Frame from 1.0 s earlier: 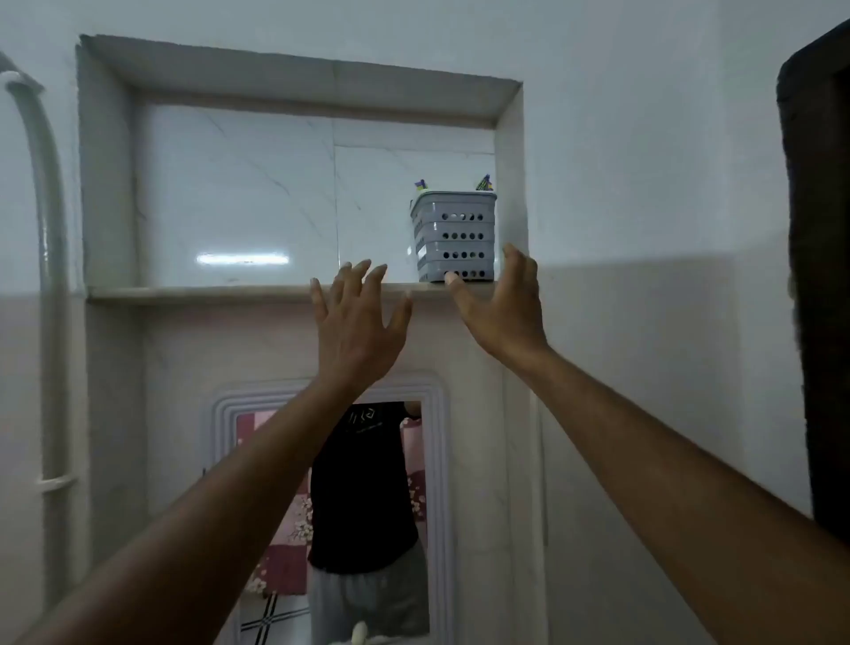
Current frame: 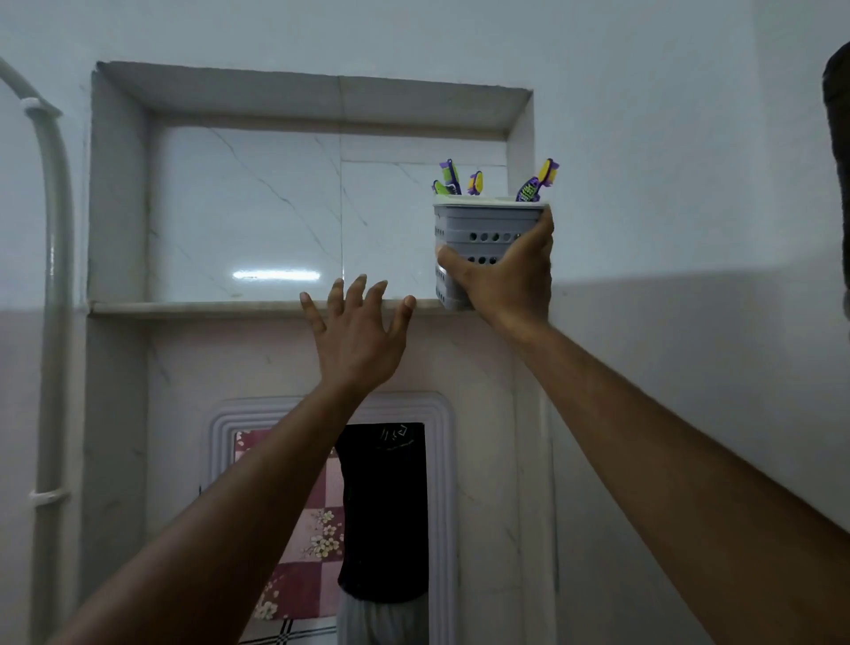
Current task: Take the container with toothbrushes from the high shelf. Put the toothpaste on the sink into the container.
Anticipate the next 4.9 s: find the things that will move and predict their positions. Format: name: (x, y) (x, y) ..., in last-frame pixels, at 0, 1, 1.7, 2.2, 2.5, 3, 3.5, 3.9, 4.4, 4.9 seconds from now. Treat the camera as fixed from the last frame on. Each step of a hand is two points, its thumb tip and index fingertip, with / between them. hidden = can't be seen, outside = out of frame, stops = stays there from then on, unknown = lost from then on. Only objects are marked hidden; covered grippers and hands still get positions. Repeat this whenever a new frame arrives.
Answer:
gray toothbrush container: (491, 253) outside outside outside outside outside outside outside outside outside
left hand: (408, 298)/(381, 280) outside outside outside outside outside outside outside outside outside
right hand: (437, 248)/(542, 207) outside outside outside outside outside outside outside outside outside

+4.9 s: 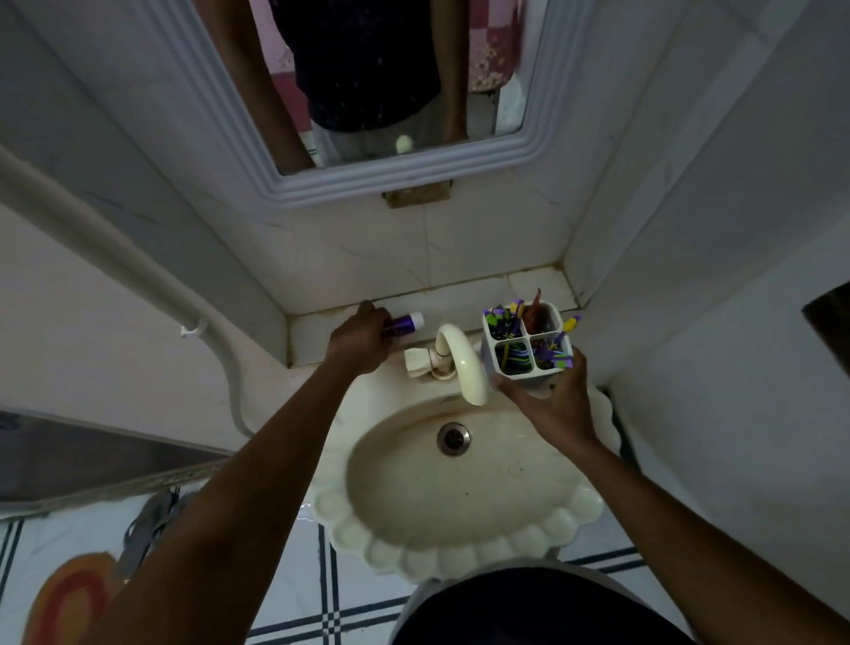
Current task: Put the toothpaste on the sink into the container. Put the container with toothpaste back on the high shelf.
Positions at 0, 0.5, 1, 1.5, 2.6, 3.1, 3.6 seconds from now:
bright red toothpaste tube: (533, 314) (534, 312) (530, 319) (543, 295) hidden hidden hidden
red and purple Colgate tube: (390, 327) (486, 307) (523, 364) (544, 342) hidden hidden hidden
left hand: (394, 339)/(386, 324) (461, 317)/(458, 293) (502, 339)/(507, 328) (483, 317)/(459, 293) unknown
right hand: (492, 382)/(554, 340) (496, 382)/(552, 341) (495, 396)/(554, 345) (504, 365)/(566, 324) unknown

